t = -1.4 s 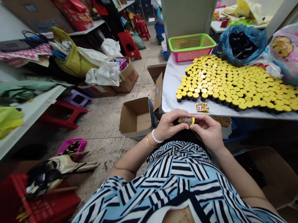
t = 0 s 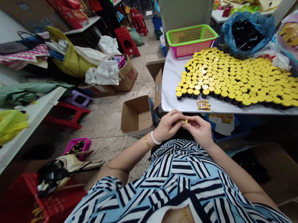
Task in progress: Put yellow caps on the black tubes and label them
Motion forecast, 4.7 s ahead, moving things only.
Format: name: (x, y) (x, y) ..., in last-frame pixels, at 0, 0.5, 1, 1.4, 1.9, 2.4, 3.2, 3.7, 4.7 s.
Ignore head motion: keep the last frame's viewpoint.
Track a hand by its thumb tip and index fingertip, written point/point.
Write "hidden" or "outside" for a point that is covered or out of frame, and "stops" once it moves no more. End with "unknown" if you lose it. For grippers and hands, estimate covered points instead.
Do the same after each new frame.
labelled black tube with yellow cap: (185, 121) (182, 122) (189, 126) (194, 125) (197, 126) (195, 127) (191, 132) (194, 135) (192, 131)
left hand: (184, 123)/(188, 120) (182, 121)/(184, 118) (179, 119)/(181, 121) (175, 115)/(180, 123) (173, 118)/(175, 127) (177, 116)/(179, 125) (175, 123)/(180, 126) (176, 123)/(177, 124) (167, 118)/(173, 120)
right hand: (184, 125)/(185, 119) (184, 125)/(185, 118) (183, 126)/(182, 119) (179, 127)/(178, 120) (179, 126)/(178, 123) (180, 127)/(178, 124) (181, 129)/(178, 126) (182, 132)/(182, 129) (175, 121)/(173, 119)

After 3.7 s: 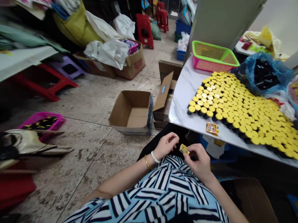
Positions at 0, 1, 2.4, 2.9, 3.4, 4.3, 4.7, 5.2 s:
labelled black tube with yellow cap: (184, 149) (185, 145) (140, 122) stops
open brown cardboard box: (132, 112) (132, 112) hidden (131, 120) (129, 122) (135, 121) stops
left hand: (181, 141)/(180, 141) (175, 135)/(177, 137) unknown
right hand: (186, 155)/(187, 152) (181, 140)/(179, 137) (212, 129)/(212, 123) (203, 118)/(204, 110) (205, 118)/(207, 112) (215, 128)/(218, 127) (222, 129)/(222, 125) (216, 127)/(217, 125)

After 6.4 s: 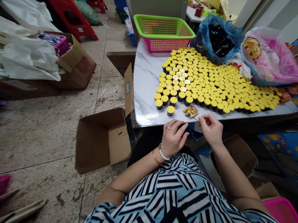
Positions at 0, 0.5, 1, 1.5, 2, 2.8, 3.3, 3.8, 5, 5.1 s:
left hand: (186, 133)/(188, 124) (181, 136)/(185, 129) (182, 134)/(183, 128) (184, 133)/(185, 122) (185, 131)/(188, 118) (188, 120)/(189, 118) (186, 122)/(190, 114) (186, 120)/(187, 115) (188, 120)/(188, 118) (188, 120)/(187, 118)
right hand: (199, 117)/(199, 119) (188, 116)/(192, 109) (187, 118)/(192, 106) (190, 120)/(189, 111) (195, 115)/(192, 110) (190, 119)/(184, 112) (192, 119)/(186, 113) stops

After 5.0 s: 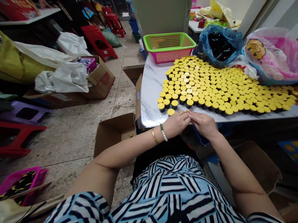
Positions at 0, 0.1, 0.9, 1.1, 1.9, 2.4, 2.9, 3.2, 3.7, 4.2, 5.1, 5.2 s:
yellow printed label sleeve: hidden hidden hidden hidden (185, 112) (177, 138) (159, 138) (153, 141) (154, 143) (152, 147) (155, 144) (154, 145)
left hand: (189, 121)/(189, 120) (189, 122)/(188, 120) (192, 130)/(191, 131) (205, 127)/(205, 127) (187, 119)/(184, 121) (176, 135)/(175, 135) (146, 141)/(148, 140) (145, 142)/(147, 142) (151, 144)/(151, 143) (151, 142)/(152, 142) (148, 145)/(150, 146) (148, 146)/(150, 145)
right hand: (192, 119)/(187, 114) (192, 119)/(187, 114) (193, 119)/(190, 111) (203, 120)/(200, 114) (192, 118)/(189, 114) (184, 139)/(179, 134) (157, 138)/(158, 141) (154, 142)/(155, 146) (153, 146)/(155, 150) (153, 142)/(156, 140) (154, 142)/(157, 148) (154, 143)/(156, 148)

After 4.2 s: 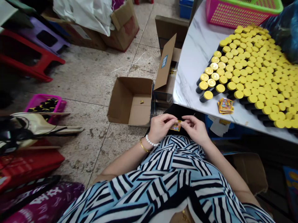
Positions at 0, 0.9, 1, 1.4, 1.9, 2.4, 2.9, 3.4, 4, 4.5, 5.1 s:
yellow printed label sleeve: (176, 126) (181, 124) (181, 125) (180, 125) (181, 125) (179, 126) (179, 127) (174, 121) (173, 126) (187, 103) (188, 105)
black tube with yellow cap: (206, 96) (206, 96) (206, 96) (206, 96) (206, 96) (206, 96) (206, 96) (206, 96) (206, 96) (201, 103) (198, 108)
left hand: (177, 120)/(177, 121) (175, 123)/(175, 124) (176, 124)/(176, 123) (179, 126)/(178, 123) (176, 126)/(176, 125) (175, 123)/(173, 123) (178, 126)/(177, 123) (169, 125)/(171, 123) (173, 123)/(174, 124) (185, 101)/(184, 101) (186, 102)/(186, 103)
right hand: (181, 122)/(181, 120) (181, 122)/(180, 128) (181, 123)/(179, 128) (178, 125)/(176, 130) (185, 121)/(179, 128) (183, 125)/(180, 131) (182, 126)/(181, 134) (175, 125)/(176, 130) (203, 107)/(209, 104) (208, 110)/(213, 97) (203, 117)/(206, 105)

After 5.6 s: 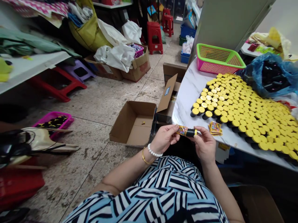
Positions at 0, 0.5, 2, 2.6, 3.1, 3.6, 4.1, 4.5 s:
yellow printed label sleeve: (183, 131) (185, 133) (183, 130) (185, 129) (182, 139) (186, 142) stops
black tube with yellow cap: (191, 133) (193, 136) (199, 135) (192, 136) (193, 144) hidden hidden hidden
left hand: (180, 125)/(183, 131) (184, 129)/(185, 125) (182, 129)/(180, 130) (182, 130)/(181, 129) (181, 137)/(181, 136) (180, 140)/(180, 141) stops
right hand: (194, 135)/(195, 128) (197, 141)/(200, 133) (201, 142)/(205, 136) (197, 141)/(199, 134) (197, 141)/(191, 143) (188, 142)/(185, 144) (186, 143)/(184, 144) (186, 144)/(184, 145)

